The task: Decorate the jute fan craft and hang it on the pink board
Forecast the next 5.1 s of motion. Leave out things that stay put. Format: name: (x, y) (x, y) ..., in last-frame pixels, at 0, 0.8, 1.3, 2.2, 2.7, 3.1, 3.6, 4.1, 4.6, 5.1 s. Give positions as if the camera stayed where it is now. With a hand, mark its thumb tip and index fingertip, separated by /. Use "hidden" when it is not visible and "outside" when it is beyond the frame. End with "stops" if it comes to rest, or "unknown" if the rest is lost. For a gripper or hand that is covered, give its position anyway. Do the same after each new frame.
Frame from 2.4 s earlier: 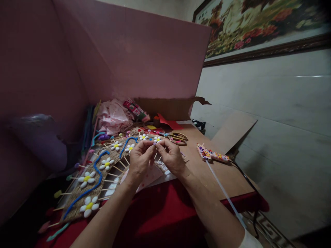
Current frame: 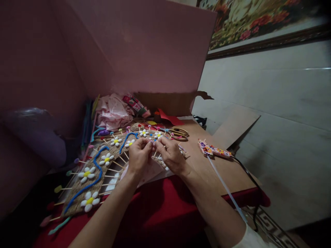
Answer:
right hand: (157, 143)/(156, 148) (153, 146)/(155, 146) (151, 148)/(154, 149) (153, 147)/(157, 146) (152, 147)/(152, 147) (152, 147)/(151, 147) (156, 141)/(158, 142) stops

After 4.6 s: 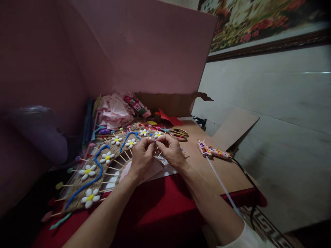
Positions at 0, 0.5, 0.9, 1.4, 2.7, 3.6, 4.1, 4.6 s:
left hand: (155, 143)/(156, 143) (158, 140)/(156, 142) (153, 143)/(153, 147) (152, 144)/(150, 151) (154, 147)/(152, 152) (155, 143)/(154, 146) (154, 145)/(154, 148) (156, 139)/(157, 141)
right hand: (157, 142)/(156, 142) (157, 141)/(158, 147) (156, 144)/(157, 149) (155, 146)/(155, 151) (156, 146)/(157, 151) (157, 142)/(159, 149) (158, 144)/(161, 151) (157, 140)/(158, 148)

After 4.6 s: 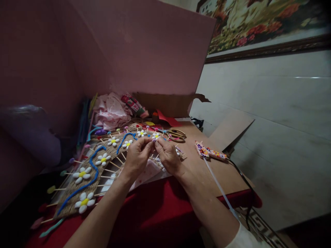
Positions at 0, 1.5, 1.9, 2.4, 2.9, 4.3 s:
left hand: (154, 142)/(155, 143) (152, 147)/(153, 151) (152, 143)/(154, 144) (150, 144)/(153, 143) (156, 141)/(156, 141) (159, 143)/(157, 139)

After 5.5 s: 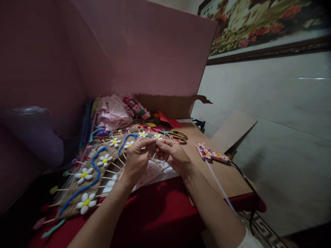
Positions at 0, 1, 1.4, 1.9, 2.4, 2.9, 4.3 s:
light purple pipe cleaner: (157, 141) (159, 139) (254, 128) hidden hidden hidden hidden
floral patterned hot glue gun: (211, 154) (211, 154) (211, 154) (216, 153) (215, 152) (218, 153) (180, 148)
left hand: (155, 144)/(158, 141) (150, 141)/(153, 136) (168, 149)/(169, 143) (221, 161)/(211, 156) unknown
right hand: (158, 142)/(156, 146) (162, 138)/(160, 141) (253, 129)/(251, 133) (233, 145)/(233, 148) (232, 148)/(230, 151) (242, 149)/(241, 155) unknown

